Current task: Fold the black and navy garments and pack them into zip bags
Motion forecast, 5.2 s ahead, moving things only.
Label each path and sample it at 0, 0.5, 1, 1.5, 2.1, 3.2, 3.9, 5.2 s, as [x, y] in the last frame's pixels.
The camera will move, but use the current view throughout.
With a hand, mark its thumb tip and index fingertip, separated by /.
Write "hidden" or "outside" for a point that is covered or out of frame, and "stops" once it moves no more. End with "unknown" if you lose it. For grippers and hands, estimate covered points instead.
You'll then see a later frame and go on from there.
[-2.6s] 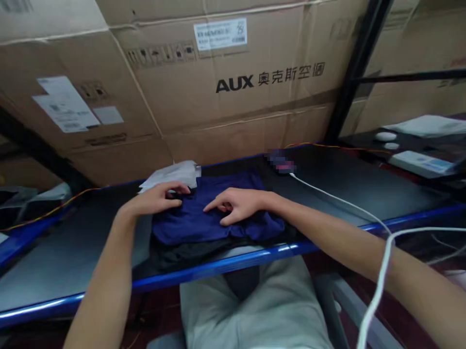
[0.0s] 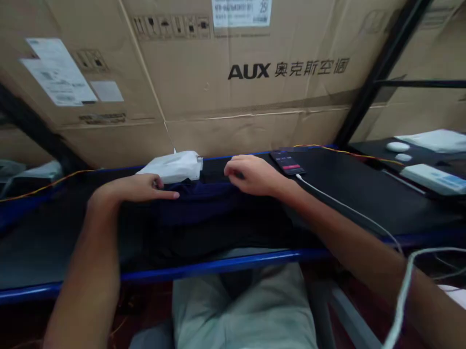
navy garment: [204, 202] [198, 200] [222, 199] [219, 189] [222, 190] [210, 174] [231, 193] [227, 181]
frosted zip bag: [172, 166] [172, 166] [172, 166] [172, 166] [172, 166] [172, 166] [172, 166] [205, 171]
right hand: [233, 176]/[228, 179] [227, 183]/[233, 186] [237, 183]/[239, 185] [239, 173]/[242, 177] [237, 173]/[238, 176] [236, 166]/[236, 164] [248, 193]/[219, 175] [231, 193]/[220, 172]

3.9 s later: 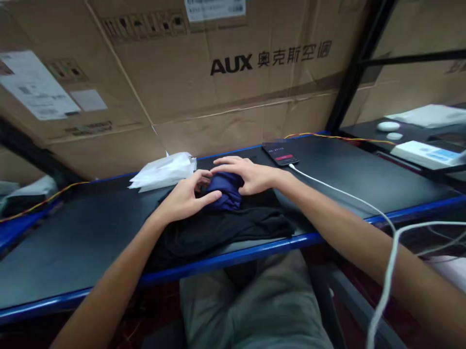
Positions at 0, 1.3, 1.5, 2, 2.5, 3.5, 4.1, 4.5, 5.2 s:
navy garment: [224, 190] [217, 178] [219, 182] [224, 172] [224, 169] [228, 193] [227, 189] hidden hidden
frosted zip bag: [165, 171] [194, 171] [195, 169] [198, 168] [200, 172] [199, 172] [209, 170] [215, 173] [214, 180]
left hand: [221, 193]/[216, 178] [206, 183]/[206, 185] [192, 167]/[190, 169] [192, 172]/[199, 172] [207, 184]/[205, 185] [216, 188]/[220, 184] [224, 190]/[225, 189] [222, 190]/[222, 188] [221, 200]/[226, 177]
right hand: [242, 188]/[211, 173] [222, 190]/[210, 170] [224, 193]/[211, 175] [227, 179]/[220, 165] [227, 175]/[220, 163] [212, 177]/[210, 170] [213, 178]/[214, 175] [216, 191]/[212, 180] [226, 169]/[224, 169]

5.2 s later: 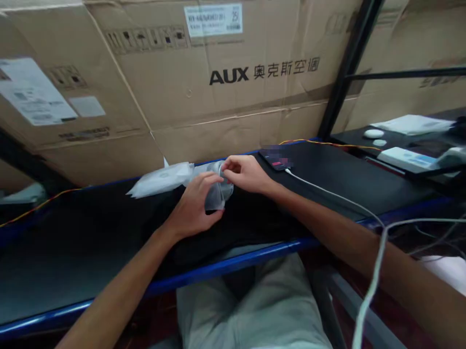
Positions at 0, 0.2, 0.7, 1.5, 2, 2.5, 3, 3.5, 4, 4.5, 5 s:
black garment: [222, 231] [222, 231] [222, 231] [222, 231] [222, 231] [222, 231] [222, 231] [222, 231] [225, 213] [222, 211] [223, 218]
frosted zip bag: [214, 185] [207, 170] [196, 176] [213, 183] [185, 171] [226, 155] [219, 162] stops
left hand: [220, 205]/[226, 182] [210, 186]/[212, 185] [166, 159]/[149, 159] [196, 171]/[194, 170] [171, 162]/[166, 164] [237, 178]/[234, 157] [231, 191]/[231, 181] [225, 186]/[215, 167] [209, 185]/[206, 181] [207, 185]/[204, 184] [205, 206]/[213, 208]
right hand: [225, 174]/[223, 175] [222, 186]/[214, 182] [222, 172]/[216, 152] [223, 167]/[220, 163] [232, 156]/[232, 151] [232, 160]/[230, 151] [237, 169]/[235, 155] [239, 173]/[233, 171] [250, 175]/[247, 170] [257, 174]/[254, 169] [266, 195]/[260, 191]

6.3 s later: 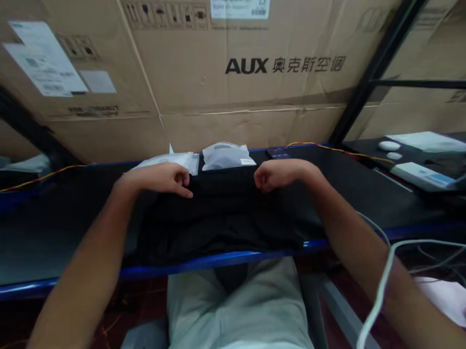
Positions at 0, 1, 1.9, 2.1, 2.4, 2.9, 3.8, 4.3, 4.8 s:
black garment: [221, 194] [217, 192] [220, 190] [217, 187] [227, 192] [225, 184] [228, 186] [226, 183] [217, 184]
left hand: [192, 196]/[185, 189] [204, 169]/[201, 163] [196, 179]/[192, 164] [185, 175]/[181, 160] [215, 185]/[223, 164] [211, 183]/[207, 164] [218, 200]/[222, 174] [221, 175]/[218, 163] [175, 159]/[177, 158]
right hand: [267, 193]/[262, 190] [264, 192]/[252, 185] [252, 187]/[247, 179] [249, 185]/[244, 176] [248, 188]/[242, 179] [249, 188]/[242, 180] [246, 188]/[240, 178] [234, 179]/[229, 167] [227, 184]/[206, 173]

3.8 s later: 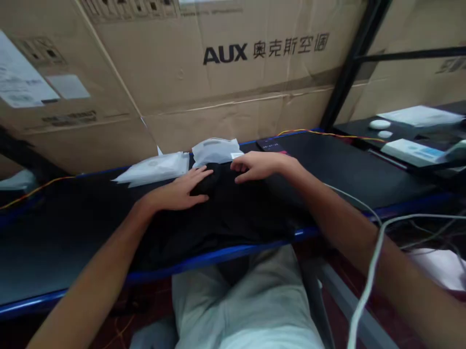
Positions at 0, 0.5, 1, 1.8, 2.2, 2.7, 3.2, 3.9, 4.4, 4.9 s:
black garment: [218, 182] [215, 180] [206, 182] [218, 186] [226, 189] [226, 189] [226, 189] [226, 189] [226, 189] [204, 182]
frosted zip bag: [154, 168] [154, 168] [155, 158] [159, 157] [165, 157] [158, 169] [144, 166] [163, 168] [150, 142] [169, 142]
left hand: [209, 198]/[212, 171] [208, 172]/[207, 160] [161, 161]/[164, 159] [158, 143]/[145, 131] [149, 141]/[145, 136] [162, 147]/[157, 146] [150, 144]/[147, 138] [196, 166]/[185, 176] [171, 154]/[167, 160] [167, 152]/[178, 151]
right hand: [237, 182]/[231, 173] [223, 175]/[217, 163] [216, 181]/[193, 172] [201, 164]/[208, 171] [201, 169]/[211, 172] [204, 166]/[213, 174] [206, 165]/[212, 173] [203, 171]/[215, 176] [202, 168]/[210, 169] [212, 180]/[190, 174]

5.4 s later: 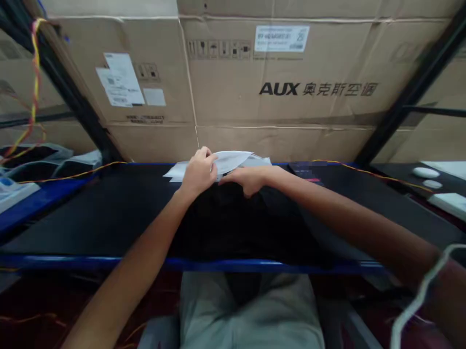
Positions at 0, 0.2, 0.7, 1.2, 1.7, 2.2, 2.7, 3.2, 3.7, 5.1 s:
black garment: [230, 192] [234, 192] [250, 180] [256, 185] [260, 189] [255, 178] [248, 162] hidden hidden hidden
frosted zip bag: [230, 160] [232, 163] [239, 163] [252, 162] [259, 166] [258, 166] [246, 165] [244, 172] [249, 179] [250, 162]
left hand: [214, 163]/[220, 159] [218, 169]/[223, 162] [234, 180]/[243, 167] [243, 188]/[257, 168] [260, 194]/[265, 175] [258, 192]/[270, 172] [234, 164]/[241, 147] [219, 157]/[228, 145] [243, 165]/[243, 165] [240, 173]/[235, 169]
right hand: [245, 190]/[219, 186] [251, 194]/[243, 195] [248, 188]/[245, 176] [251, 168]/[252, 169] [255, 172]/[257, 171] [250, 169]/[249, 170] [257, 168]/[252, 168] [263, 171]/[262, 135] [259, 166]/[253, 161] [261, 163]/[261, 163]

